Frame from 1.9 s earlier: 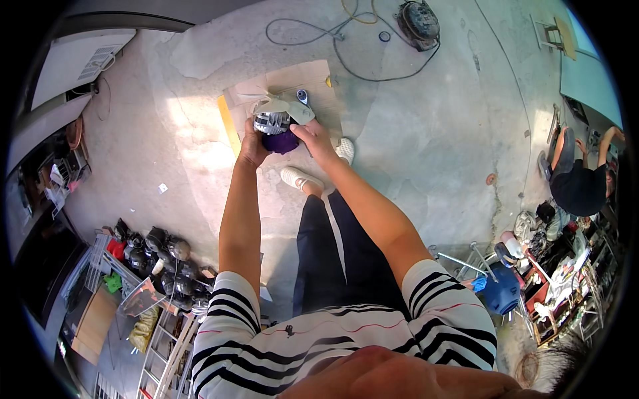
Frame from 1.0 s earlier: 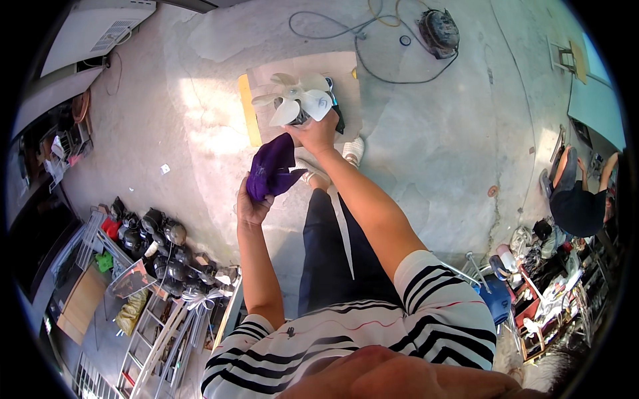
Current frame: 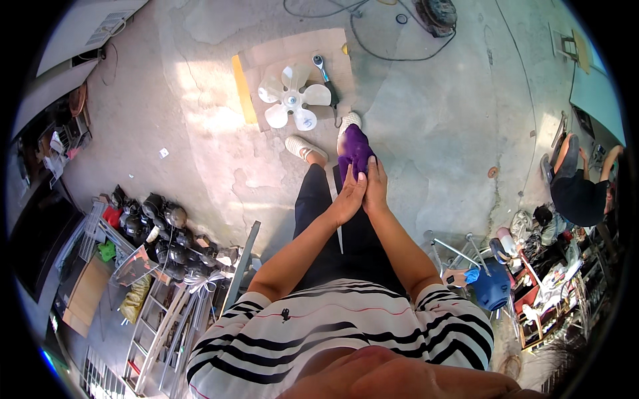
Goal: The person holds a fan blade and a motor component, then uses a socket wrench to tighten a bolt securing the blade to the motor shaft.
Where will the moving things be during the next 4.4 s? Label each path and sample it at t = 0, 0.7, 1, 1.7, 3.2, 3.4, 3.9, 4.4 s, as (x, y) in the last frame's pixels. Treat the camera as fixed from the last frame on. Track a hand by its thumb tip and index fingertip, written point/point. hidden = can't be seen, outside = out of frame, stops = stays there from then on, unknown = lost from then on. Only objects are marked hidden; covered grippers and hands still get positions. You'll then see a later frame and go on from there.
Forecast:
purple cloth: (354, 153) (287, 181) (214, 124) (250, 66) (245, 71) stops
left hand: (365, 173)/(359, 158) (267, 173)/(278, 172) (205, 114)/(213, 115) (242, 87)/(238, 65) (534, 179)/(525, 173) (565, 155)/(556, 160) (574, 101)/(563, 80) (572, 83)/(563, 79)
right hand: (374, 157)/(362, 153) (289, 202)/(286, 187) (294, 190)/(292, 173) (344, 203)/(353, 192) (542, 222)/(557, 218) (556, 179)/(566, 166) (548, 155)/(544, 156) (571, 74)/(569, 76)

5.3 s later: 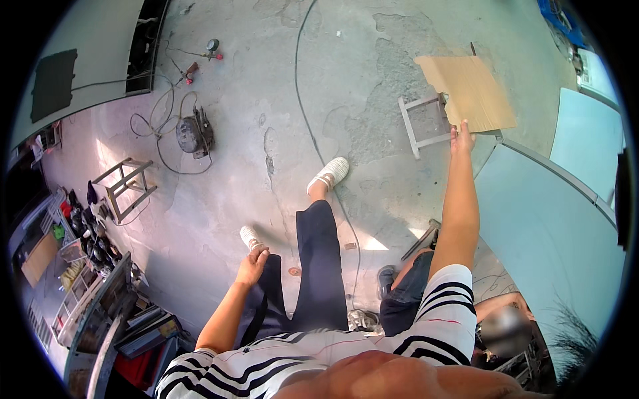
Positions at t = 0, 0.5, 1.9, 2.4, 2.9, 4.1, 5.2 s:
small stool with brown cardboard top: (462, 95) (233, 196) (165, 265) (164, 265) (164, 265) (166, 256) hidden
left hand: (265, 253)/(266, 250) (235, 280)/(239, 274) (209, 313)/(213, 309) (193, 313)/(193, 309) (165, 304)/(166, 301) (154, 250)/(162, 244) (148, 249)/(149, 240)
right hand: (463, 119)/(466, 122) (283, 204)/(294, 197) (183, 265)/(192, 262) (174, 269)/(172, 262) (170, 283)/(171, 278) (155, 203)/(156, 196) (135, 333)/(134, 328)

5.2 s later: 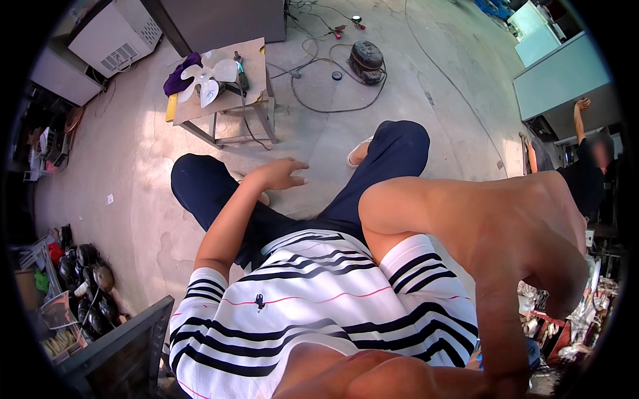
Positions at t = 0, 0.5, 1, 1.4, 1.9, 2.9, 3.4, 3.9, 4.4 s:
white fan blade with motor: (207, 78) (207, 78) (207, 78) (207, 78) (207, 78) (207, 78) (207, 78) (260, 62) (262, 63)
ratchet socket wrench: (241, 72) (241, 72) (241, 72) (241, 72) (241, 72) (241, 72) (311, 33) (250, 48) (243, 52)
tall stool with yellow-taped cardboard top: (222, 84) (222, 84) (222, 84) (222, 84) (228, 88) (267, 75) stops
left hand: (306, 182)/(308, 166) (308, 182)/(309, 165) (298, 167)/(298, 148) (161, 104)/(158, 103) (167, 96)/(184, 101) (211, 90)/(224, 92) (226, 80)/(230, 84) (241, 83)/(247, 92) (247, 84)/(244, 92)
right hand: (506, 366)/(485, 338) (511, 360)/(485, 356) (528, 277)/(482, 291) (289, 65)/(298, 66) (277, 55)/(263, 67) (306, 69)/(312, 65) (332, 53)/(334, 51) (292, 65)/(286, 50) (289, 67)/(282, 52)

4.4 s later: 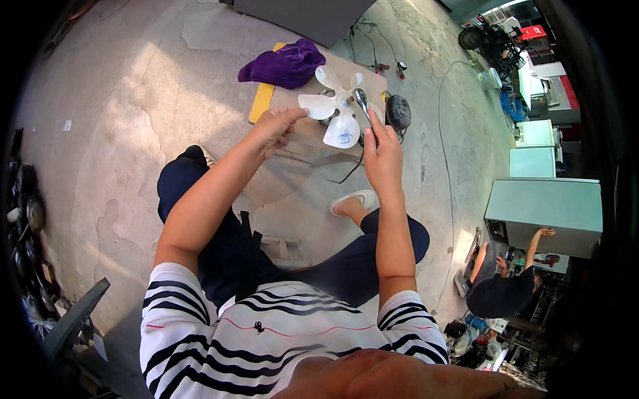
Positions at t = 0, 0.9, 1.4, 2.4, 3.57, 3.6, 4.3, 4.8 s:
purple cloth: (285, 64) (285, 64) (285, 64) (286, 49) stops
left hand: (305, 110)/(296, 115) (306, 98)/(296, 106) (335, 135)/(318, 113) (291, 71)/(305, 49) (339, 122)/(334, 98) (344, 135)/(339, 108) (336, 132)/(335, 107) (340, 123)/(336, 102)

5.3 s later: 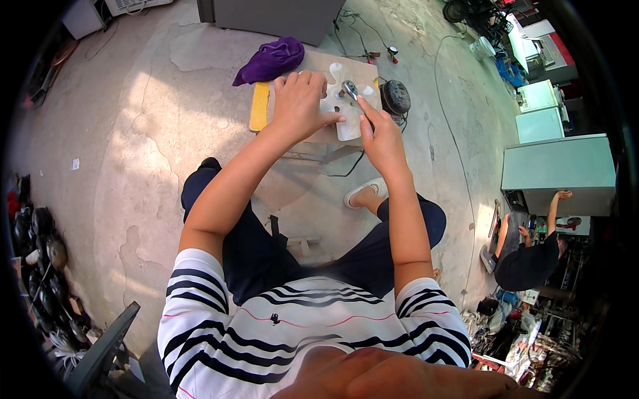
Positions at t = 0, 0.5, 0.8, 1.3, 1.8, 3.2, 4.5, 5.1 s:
left hand: (332, 112)/(324, 90) (332, 116)/(319, 89) (303, 80)/(290, 59) (324, 95)/(308, 72) (333, 110)/(322, 88) (321, 104)/(329, 58) (327, 115)/(336, 63) (286, 79)/(283, 30)

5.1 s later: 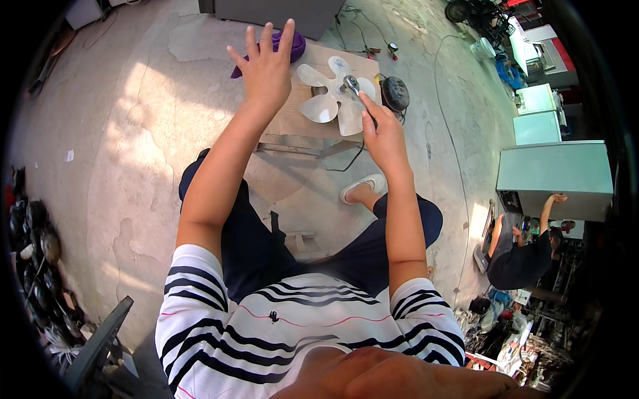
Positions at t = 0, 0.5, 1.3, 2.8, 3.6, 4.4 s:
ratchet socket wrench: (359, 96) (362, 94) (362, 95) (362, 93) (378, 94) hidden
left hand: (288, 71)/(288, 22) (311, 91)/(306, 29) (337, 114)/(349, 62) (311, 74)/(298, 63) (306, 111)/(296, 110) (308, 114)/(304, 121)
right hand: (365, 114)/(362, 94) (370, 114)/(363, 94) (368, 113)/(363, 93) (371, 110)/(367, 91) (383, 91)/(382, 85) (343, 90)/(351, 90)

